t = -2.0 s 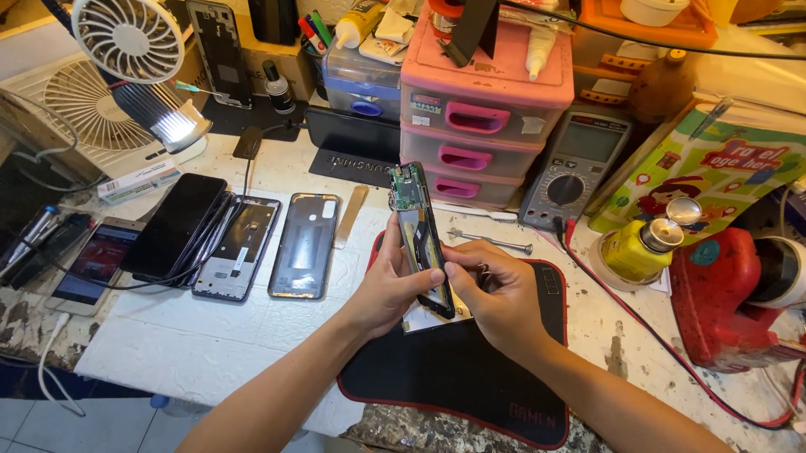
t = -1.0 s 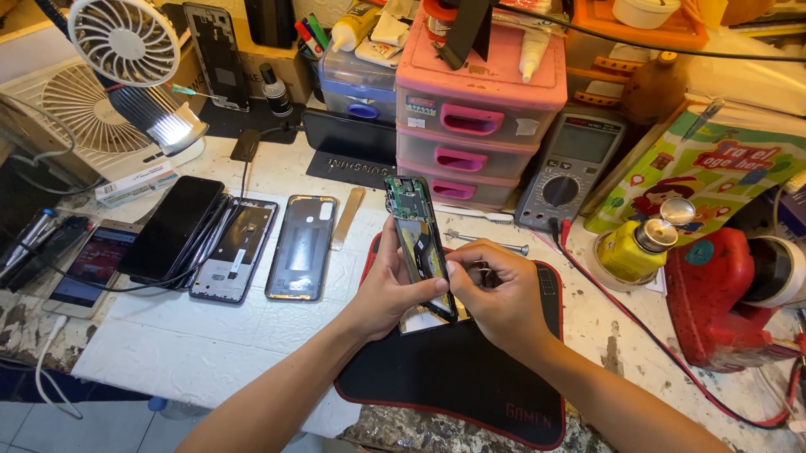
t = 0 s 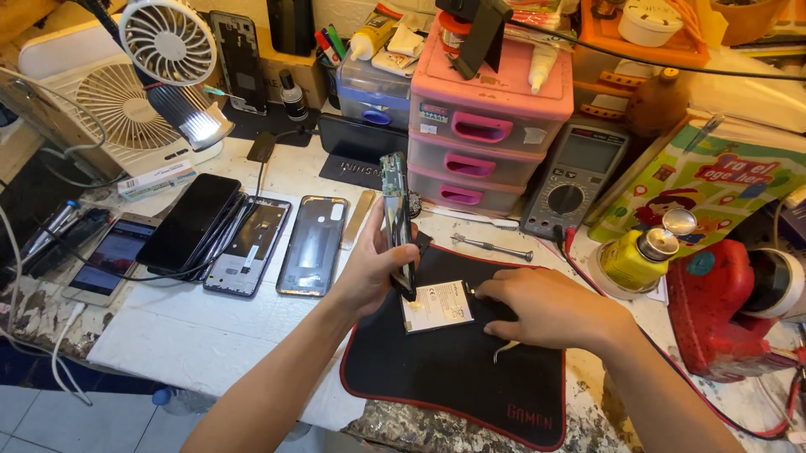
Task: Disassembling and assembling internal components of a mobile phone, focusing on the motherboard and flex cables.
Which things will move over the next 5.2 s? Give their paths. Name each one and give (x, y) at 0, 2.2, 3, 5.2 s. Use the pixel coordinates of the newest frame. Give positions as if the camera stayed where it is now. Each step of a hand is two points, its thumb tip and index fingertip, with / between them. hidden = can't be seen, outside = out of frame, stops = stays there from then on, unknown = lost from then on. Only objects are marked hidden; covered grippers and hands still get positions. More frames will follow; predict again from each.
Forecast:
opened phone with green motherboard: (399, 226) (513, 311) (573, 252) (499, 294)
curved metal tweezers: (510, 344) hidden (527, 340) (527, 340)
stack of black phones: (190, 224) (190, 224) (190, 224) (206, 199)
left hand: (426, 247)/(400, 180) (473, 349)/(520, 298) (424, 220)/(422, 223) (224, 217)/(218, 226)
right hand: (488, 326)/(485, 301) (595, 286)/(586, 265) (624, 270)/(629, 275) (538, 297)/(545, 303)

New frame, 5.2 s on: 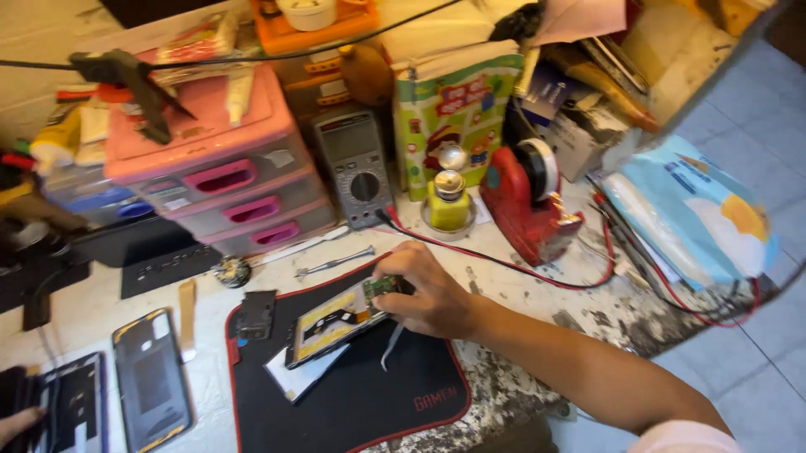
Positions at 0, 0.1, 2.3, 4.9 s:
opened phone with green motherboard: (340, 320) (342, 319) (391, 269) (383, 274)
stack of black phones: (15, 400) (4, 437) outside outside
left hand: (54, 403)/(54, 416) (42, 415)/outside (52, 421)/outside (43, 440)/outside
right hand: (378, 297)/(382, 302) (377, 299)/(379, 300) (442, 253)/(424, 246) (430, 256)/(419, 257)

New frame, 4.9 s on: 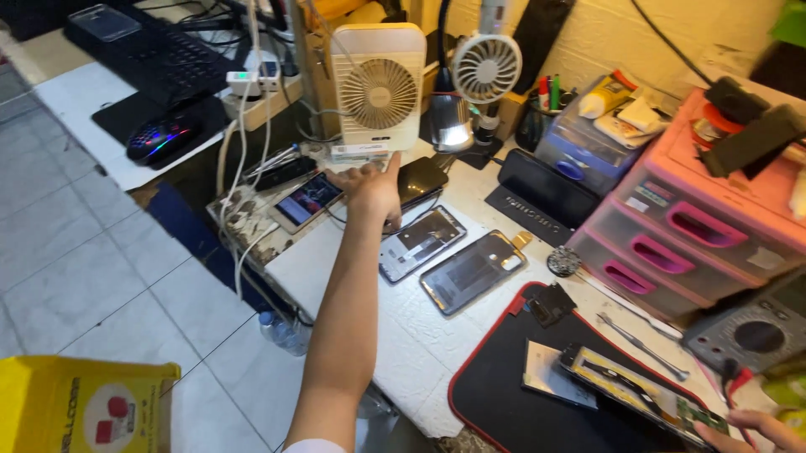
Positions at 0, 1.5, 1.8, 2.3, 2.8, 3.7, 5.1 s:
opened phone with green motherboard: (640, 394) (608, 400) (580, 401) (615, 397) (653, 394) (693, 385) (675, 407)
green utility knife: (554, 92) (549, 85) (554, 82) (570, 34) (627, 150) (694, 326) (661, 396)
left hand: (399, 224)/(397, 150) (545, 85)/(539, 85) (552, 88)/(545, 94) (564, 40)/(557, 50) (621, 138)/(599, 145) (646, 339)/(683, 316) (648, 396)/(640, 386)
right hand: (714, 445)/(698, 430) (664, 439)/(665, 428) (663, 445)/(657, 432) (662, 442)/(665, 416) (700, 437)/(721, 440) (728, 423)/(750, 429) (707, 437)/(713, 434)

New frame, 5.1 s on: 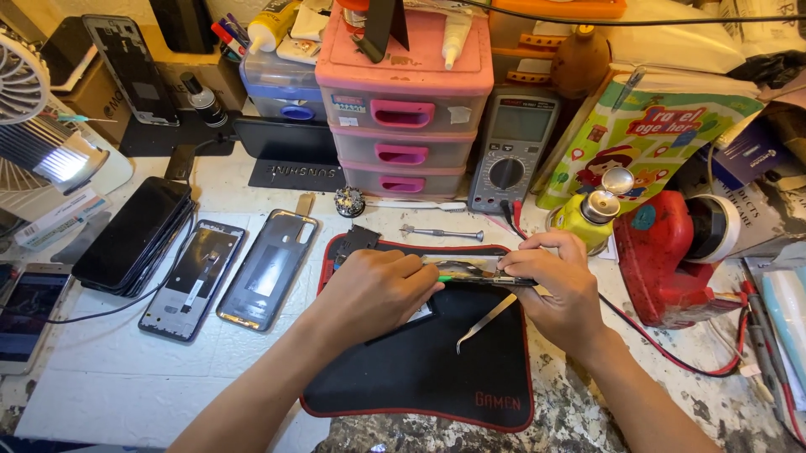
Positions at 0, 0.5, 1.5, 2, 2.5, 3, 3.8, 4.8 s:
opened phone with green motherboard: (466, 272) (464, 271) (468, 266) (466, 267) (465, 272) (464, 269) (469, 278) (483, 263)
green utility knife: (441, 278) (438, 280) (415, 270) (421, 269) (431, 274) (418, 273) (415, 275) (377, 291)
left hand: (435, 284)/(433, 276) (429, 286)/(432, 278) (404, 271)/(399, 275) (416, 274)/(413, 271) (422, 277)/(427, 270) (407, 270)/(407, 273) (445, 279)/(441, 258) (413, 263)/(412, 264)
right hand: (501, 274)/(502, 271) (502, 276)/(503, 272) (504, 274)/(511, 267) (501, 273)/(508, 269) (497, 280)/(502, 274) (498, 278)/(505, 271) (485, 291)/(497, 281) (516, 289)/(530, 286)

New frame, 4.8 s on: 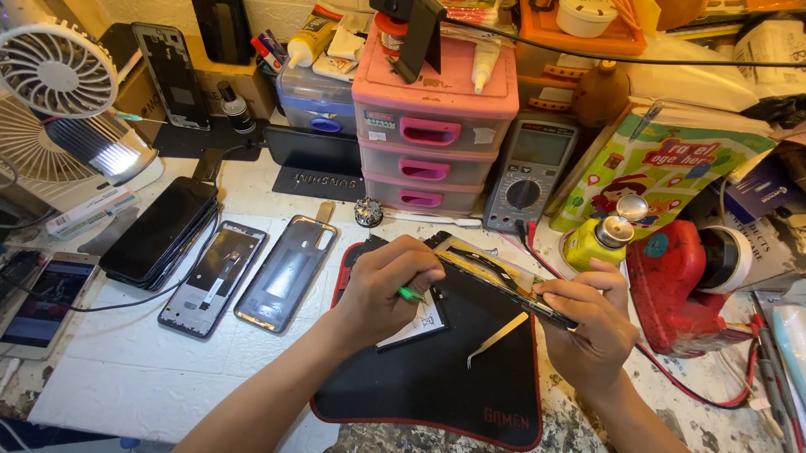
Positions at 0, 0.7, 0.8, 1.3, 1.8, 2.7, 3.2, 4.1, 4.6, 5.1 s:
opened phone with green motherboard: (501, 278) (498, 274) (499, 273) (494, 279) (489, 293) (478, 307) (470, 335) (477, 339) (476, 339) (484, 323)
green utility knife: (409, 294) (375, 258) (357, 246) (309, 191) (361, 226) (310, 206) (285, 200) stops
left hand: (438, 272)/(436, 273) (397, 231)/(395, 246) (374, 217)/(369, 240) (298, 197)/(310, 173) (395, 225)/(400, 234) (301, 206)/(304, 176) (456, 287)/(476, 301) (472, 319)/(449, 353) (478, 320)/(461, 356) (479, 313)/(482, 328)
right hand: (533, 306)/(548, 303) (552, 308)/(552, 317) (555, 306)/(552, 316) (544, 309)/(548, 313) (541, 327)/(542, 332) (531, 323)/(538, 326) (520, 342)/(529, 335) (519, 331)/(531, 324) (519, 331)/(531, 311) (520, 314)/(551, 274)

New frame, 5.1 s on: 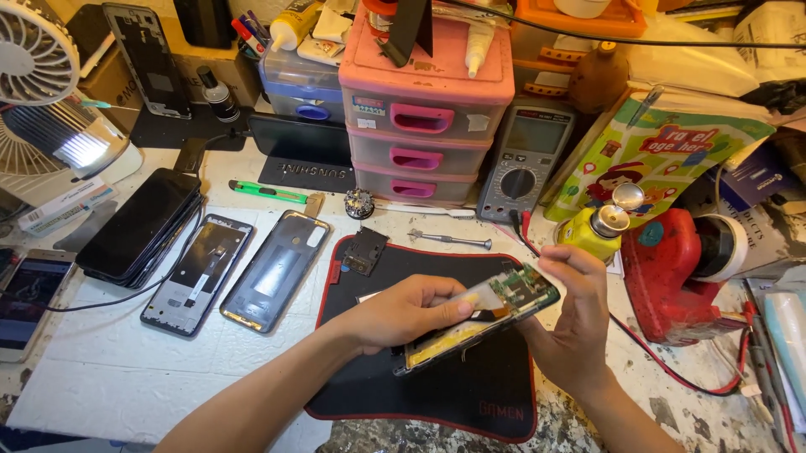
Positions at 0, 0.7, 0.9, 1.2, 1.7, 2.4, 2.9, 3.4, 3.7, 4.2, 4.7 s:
opened phone with green motherboard: (476, 316) (467, 281) (461, 274) (461, 269) (480, 282) (473, 287) (464, 284) (472, 287) (477, 291) (469, 286) (464, 289)
curved metal tweezers: (463, 355) (492, 329) (483, 336) (471, 347) hidden hidden (520, 312) (505, 329) (508, 328) (513, 326) (499, 335)
left hand: (471, 306)/(474, 320) (458, 276)/(455, 274) (456, 272)/(447, 269) (448, 277)/(443, 273) (468, 309)/(466, 286) (462, 291)/(469, 279) (470, 292)/(457, 282) (474, 301)/(460, 286) (477, 305)/(461, 289) (475, 296)/(461, 278) (480, 305)/(459, 280)
right hand: (512, 306)/(544, 265) (490, 297)/(484, 320) (482, 302)/(466, 314) (482, 297)/(481, 324) (511, 288)/(519, 325) (504, 305)/(507, 330) (495, 298)/(498, 312) (505, 291)/(507, 329) (513, 292)/(509, 331) (524, 278)/(496, 303) (502, 295)/(494, 326)

